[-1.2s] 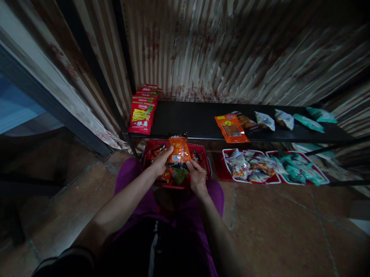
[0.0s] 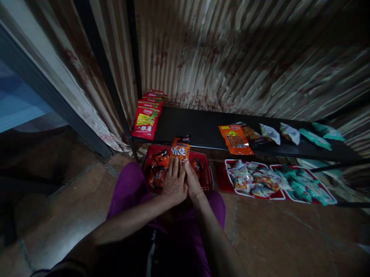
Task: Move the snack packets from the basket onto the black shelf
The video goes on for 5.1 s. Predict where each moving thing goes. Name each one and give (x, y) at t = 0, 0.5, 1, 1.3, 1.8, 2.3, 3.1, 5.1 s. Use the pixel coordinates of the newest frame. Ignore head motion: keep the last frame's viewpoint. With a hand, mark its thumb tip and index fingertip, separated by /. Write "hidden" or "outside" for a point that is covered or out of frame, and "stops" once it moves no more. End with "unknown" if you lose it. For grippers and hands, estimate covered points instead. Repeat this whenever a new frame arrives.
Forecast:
orange and black snack packet: (180, 152) (181, 155) (181, 138) (179, 120) (175, 106) (173, 103) (173, 104) hidden
left hand: (184, 182)/(185, 162) (187, 187)/(187, 170) (176, 167)/(183, 160) (175, 143)/(179, 133) (174, 123)/(174, 115) stops
right hand: (186, 161)/(179, 158) (187, 161)/(183, 160) (182, 147)/(183, 144) (180, 125)/(183, 123) (176, 108)/(178, 108) unknown

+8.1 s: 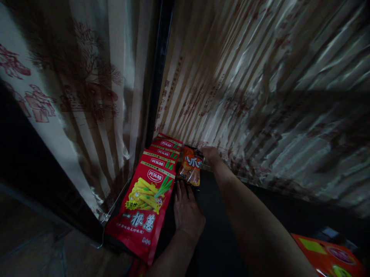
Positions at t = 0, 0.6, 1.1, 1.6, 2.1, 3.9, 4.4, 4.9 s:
left hand: (196, 205)/(188, 185) (196, 205)/(188, 185) (196, 204)/(188, 186) (194, 205)/(188, 187) outside/(200, 262) outside outside outside

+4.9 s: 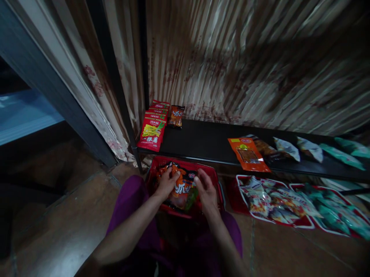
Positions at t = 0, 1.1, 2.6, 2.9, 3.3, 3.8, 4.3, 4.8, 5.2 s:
orange and black snack packet: (181, 189) (189, 191) (187, 174) (184, 166) (185, 168) (185, 167) (187, 166) (204, 160) (196, 174)
left hand: (180, 171)/(180, 171) (183, 195)/(183, 183) (182, 162)/(182, 166) (180, 155)/(179, 159) (179, 152)/(179, 156) (177, 149)/(176, 153) (180, 147)/(182, 153) (193, 175)/(190, 175) (185, 178)/(183, 176)
right hand: (195, 178)/(197, 169) (191, 161)/(191, 163) (208, 168)/(207, 168) (188, 192)/(187, 190) (184, 193)/(185, 192) (185, 192)/(185, 191) (198, 189)/(203, 189) (196, 184)/(199, 183) (228, 162)/(228, 160)

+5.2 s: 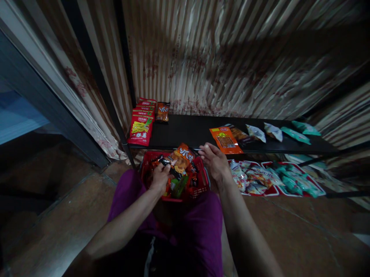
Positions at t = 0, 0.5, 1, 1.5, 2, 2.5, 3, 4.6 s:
orange and black snack packet: (180, 160) (178, 159) (177, 163) (174, 174) (173, 173) (177, 170) (176, 169) (170, 164)
left hand: (172, 164)/(170, 163) (170, 166)/(167, 164) (171, 178)/(165, 172) (164, 188)/(163, 184) (166, 194)/(165, 187) (163, 176)/(168, 185) (167, 182)/(164, 178) (170, 176)/(166, 178)
right hand: (204, 146)/(205, 145) (194, 149)/(199, 151) (187, 142)/(192, 144) (183, 152)/(183, 149) (175, 148)/(178, 149) (179, 144)/(180, 144) (175, 143)/(177, 144) (180, 139)/(181, 142)

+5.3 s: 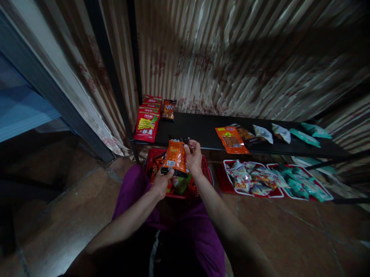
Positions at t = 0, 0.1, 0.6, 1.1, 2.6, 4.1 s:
orange and black snack packet: (175, 156) (175, 155) (173, 150) (175, 152) (174, 147) (170, 113)
left hand: (177, 168)/(172, 168) (176, 167)/(172, 168) (169, 171)/(172, 162) (169, 172)/(173, 165) (169, 146)/(169, 145) (168, 126)/(169, 118)
right hand: (186, 145)/(189, 141) (185, 147)/(187, 145) (176, 153)/(176, 146) (173, 158)/(171, 155) (178, 153)/(177, 150) (171, 119)/(172, 117)

